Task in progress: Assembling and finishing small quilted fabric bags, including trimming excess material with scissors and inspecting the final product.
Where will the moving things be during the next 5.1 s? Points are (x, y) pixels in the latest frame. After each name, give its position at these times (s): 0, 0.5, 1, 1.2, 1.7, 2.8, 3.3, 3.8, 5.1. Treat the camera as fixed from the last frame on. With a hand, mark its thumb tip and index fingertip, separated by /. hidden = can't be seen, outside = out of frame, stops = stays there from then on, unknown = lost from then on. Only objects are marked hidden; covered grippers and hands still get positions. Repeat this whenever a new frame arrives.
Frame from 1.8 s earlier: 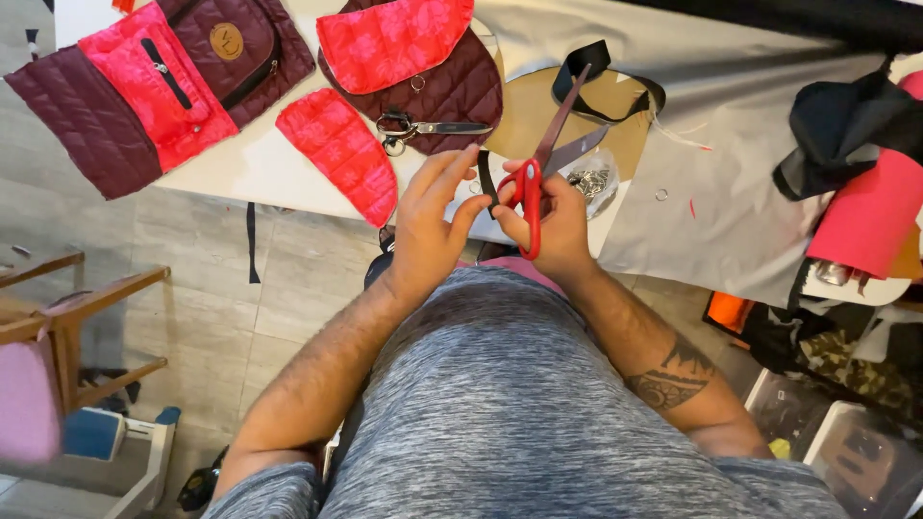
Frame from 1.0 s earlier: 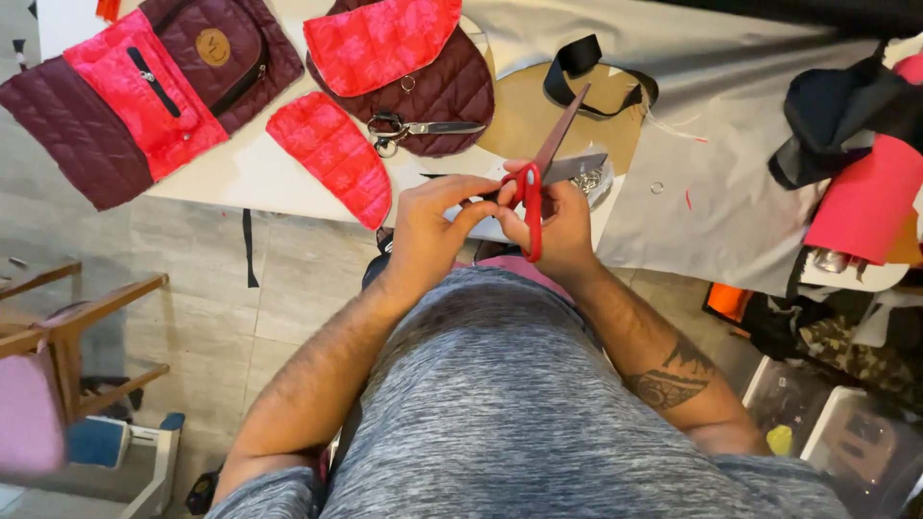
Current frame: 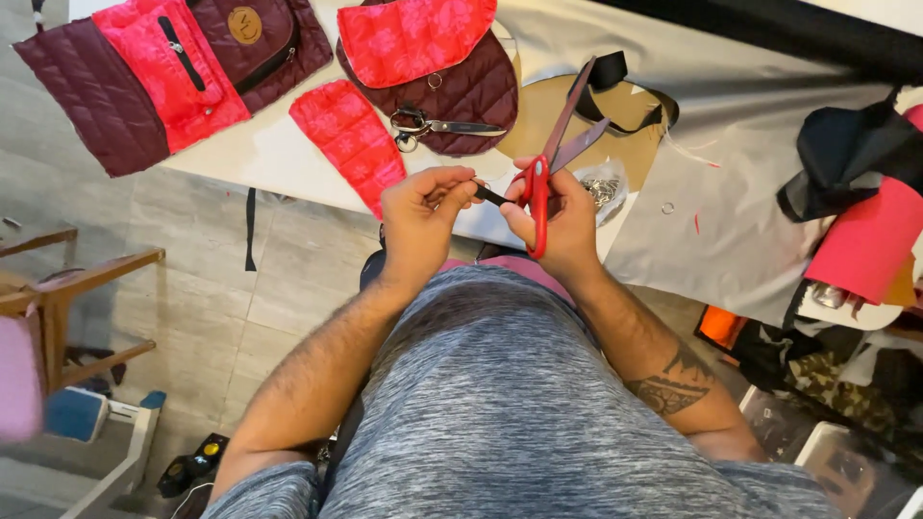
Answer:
red-handled scissors: (544, 169) (545, 164) (567, 166) (567, 164) (569, 161) (562, 154) (553, 151) (496, 198) (580, 196)
short black fabric strip: (490, 195) (491, 197) (509, 191) (522, 193) (517, 194) (505, 187) (500, 185) (467, 164) (510, 228)
left hand: (472, 186)/(471, 170) (479, 189)/(484, 176) (498, 236)/(511, 219) (505, 242)/(518, 230) (500, 209)/(483, 177) (493, 201)/(470, 180) (492, 202)/(472, 181) (467, 175)/(441, 160) (500, 231)/(480, 198)
right hand: (498, 210)/(515, 163) (499, 207)/(515, 163) (515, 206)/(531, 168) (514, 209)/(527, 167) (513, 206)/(535, 157) (505, 201)/(526, 153) (498, 199)/(518, 150) (473, 241)/(472, 208) (508, 245)/(532, 185)

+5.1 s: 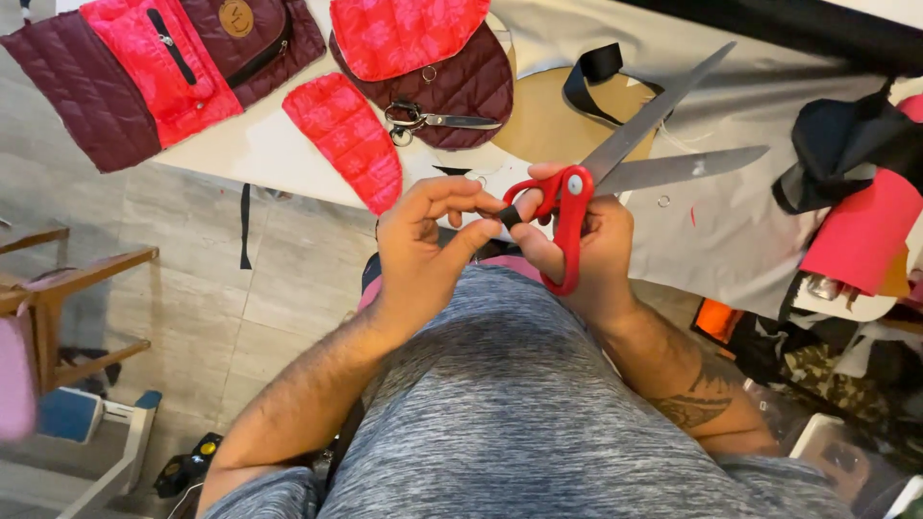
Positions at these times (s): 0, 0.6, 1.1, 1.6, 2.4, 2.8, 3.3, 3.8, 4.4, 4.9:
red-handled scissors: (577, 185) (580, 174) (570, 176) (571, 145) (552, 128) (533, 156) (543, 166) (543, 166) (543, 166) hidden
short black fabric strip: (506, 216) (505, 207) (505, 198) (507, 187) (467, 190) (416, 205) (349, 205) (271, 220) (269, 266) (266, 362)
small metal ring: (479, 177) (479, 177) (479, 177) (479, 177) (479, 177) (479, 177) (443, 175) (407, 178) hidden hidden
left hand: (496, 219)/(476, 185) (502, 207)/(481, 180) (503, 198)/(495, 174) (504, 176)/(494, 160) (462, 190)/(462, 174) (407, 210)/(402, 199) (349, 214)/(338, 198) (267, 229)/(257, 211) (271, 279)/(266, 270) (270, 372)/(268, 365)
right hand: (505, 234)/(529, 173) (513, 222)/(530, 169) (507, 223)/(524, 168) (511, 193)/(525, 141) (523, 160)/(540, 130) (524, 183)/(538, 170) (480, 181)/(484, 179) (472, 173)/(482, 172) (476, 161)/(478, 156) (472, 168)/(486, 160)

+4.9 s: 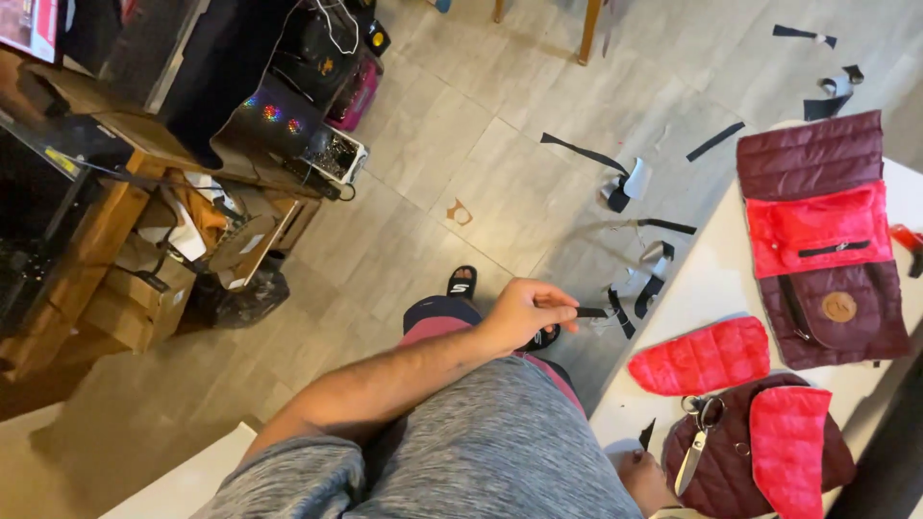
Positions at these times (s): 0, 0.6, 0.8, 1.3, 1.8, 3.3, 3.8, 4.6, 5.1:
short black fabric strip: (587, 313) (545, 296) (568, 265) (596, 268) (593, 274) (623, 316) (655, 320) (652, 304) (627, 279)
small metal ring: hidden hidden hidden (581, 287) (562, 289) (592, 313) hidden hidden (595, 292)
left hand: (577, 314)/(580, 309) (537, 292)/(540, 289) (556, 276)/(563, 267) (590, 278)/(589, 271) (569, 274)/(579, 270) (610, 324)/(621, 315) (630, 321)/(637, 321) (624, 315)/(634, 314) (596, 301)/(611, 304)
right hand: (635, 451)/(634, 460) (626, 412)/(629, 418) (609, 351)/(608, 349) (593, 289)/(594, 298) (580, 289)/(579, 292) (627, 319)/(630, 322) (644, 326)/(647, 325) (646, 306)/(651, 320) (627, 284)/(635, 294)

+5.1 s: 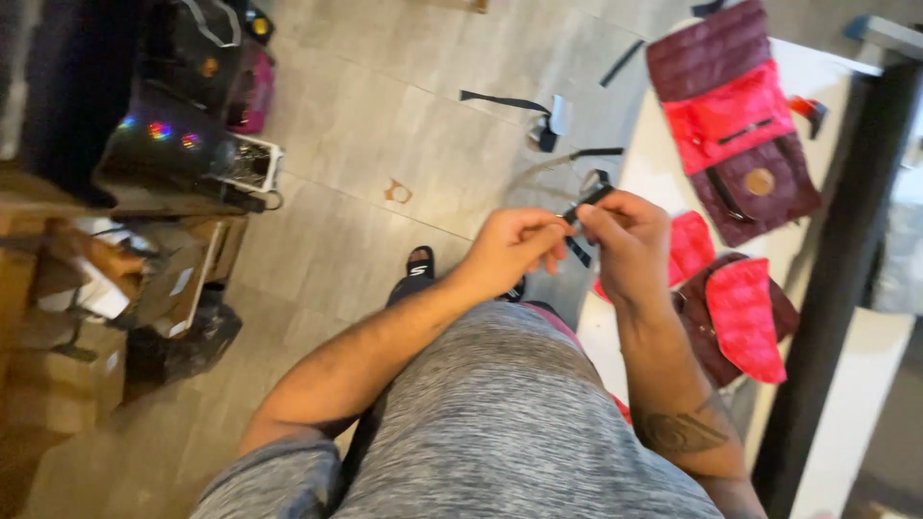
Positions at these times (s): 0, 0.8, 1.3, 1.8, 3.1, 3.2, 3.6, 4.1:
short black fabric strip: (584, 205) (574, 200) (578, 191) (570, 196) (606, 221) (604, 223) (619, 248) (612, 250)
small metal ring: (561, 219) (553, 217) (556, 205) hidden (569, 227) (568, 238) (575, 238) (584, 238)
left hand: (561, 233)/(575, 233) (555, 261)/(562, 222) (562, 229)/(563, 189) (552, 215)/(555, 209) (585, 230)/(589, 222) (586, 231)/(593, 226) (600, 250)/(602, 230) (595, 251)/(602, 228)
right hand: (585, 210)/(594, 218) (567, 207)/(577, 214) (568, 197)/(575, 205) (572, 192)/(572, 206) (591, 225)/(591, 226) (597, 230)/(595, 233) (598, 245)/(598, 253) (602, 249)/(604, 251)

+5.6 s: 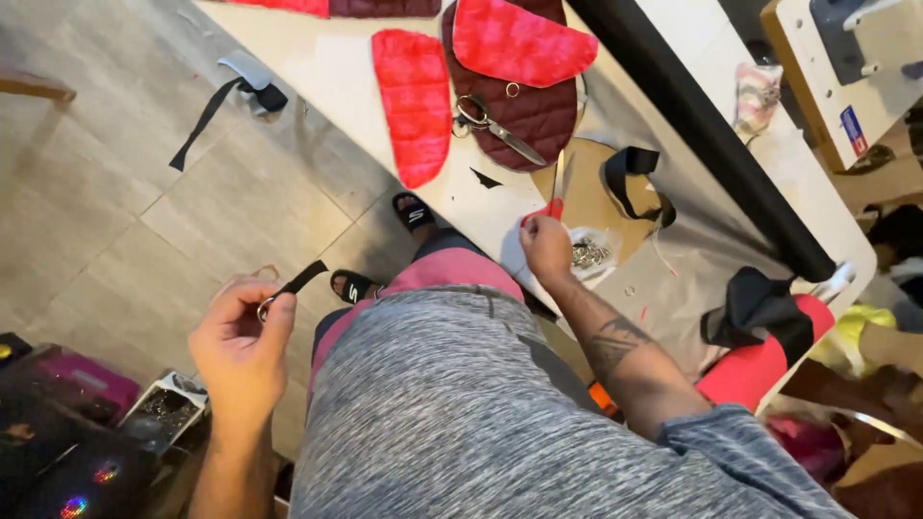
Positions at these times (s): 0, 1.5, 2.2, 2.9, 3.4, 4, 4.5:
red-handled scissors: (555, 206) (172, 261) (92, 336) (189, 283) (202, 354) (203, 352) (215, 341)
short black fabric strip: (300, 280) (185, 373) (157, 390) (127, 373) (93, 395) (88, 402) (71, 417)
small metal ring: (268, 308) hidden (143, 423) (123, 413) (97, 437) (92, 445) (85, 460)
left hand: (286, 295)/(284, 299) outside/(137, 466) (156, 410)/(132, 402) (133, 394)/(138, 384) (99, 414)/(109, 415) (93, 420)/(98, 421) (89, 435)/(88, 437)
right hand: (522, 233)/(528, 235) (240, 332)/(188, 283) (169, 395)/(99, 341) (244, 346)/(197, 296) (243, 395)/(238, 376) (238, 383)/(224, 363) (256, 368)/(233, 355)

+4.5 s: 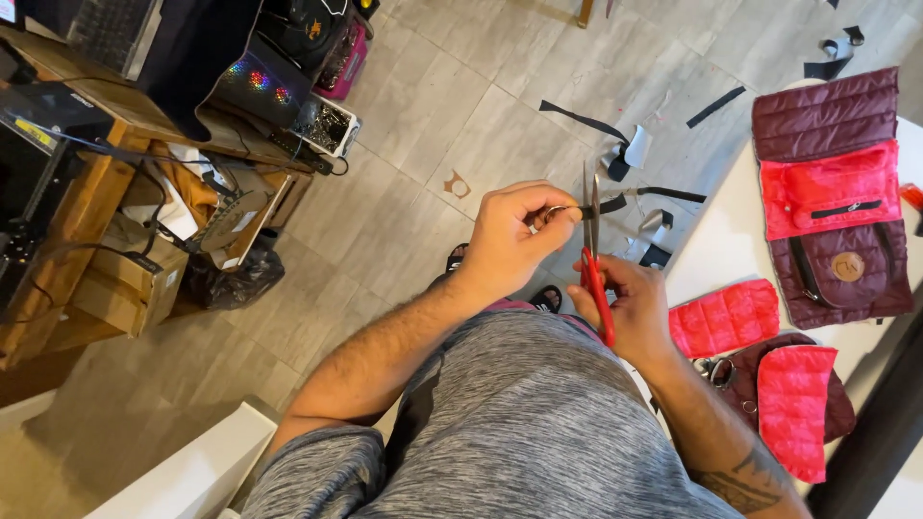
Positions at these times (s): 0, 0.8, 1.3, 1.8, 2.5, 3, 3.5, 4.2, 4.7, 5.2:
red-handled scissors: (590, 255) (604, 255) (661, 239) (668, 239) (671, 243) (662, 241) (661, 248) (658, 474) (707, 471) (707, 471)
short black fabric strip: (598, 208) (571, 212) (594, 258) (606, 263) (609, 268) (599, 268) (600, 267) (674, 305) (706, 315) (650, 281)
small metal ring: (551, 213) (535, 217) (571, 254) (586, 261) (591, 267) (580, 264) (577, 261) (661, 294) (693, 303) (644, 275)
left hand: (574, 215)/(579, 218) (564, 215)/(571, 217) (584, 257)/(589, 256) (597, 263)/(605, 265) (605, 277)/(601, 276) (596, 271)/(593, 271) (596, 268)/(593, 267) (667, 305)/(668, 305) (710, 318)/(704, 319) (651, 283)/(652, 280)
right hand: (569, 288)/(576, 268) (576, 283)/(586, 268) (593, 267)/(625, 234) (606, 267)/(645, 232) (608, 273)/(647, 234) (600, 273)/(637, 235) (607, 276)/(648, 241) (635, 467)/(659, 477) (675, 374)/(683, 370) (665, 281)/(660, 286)

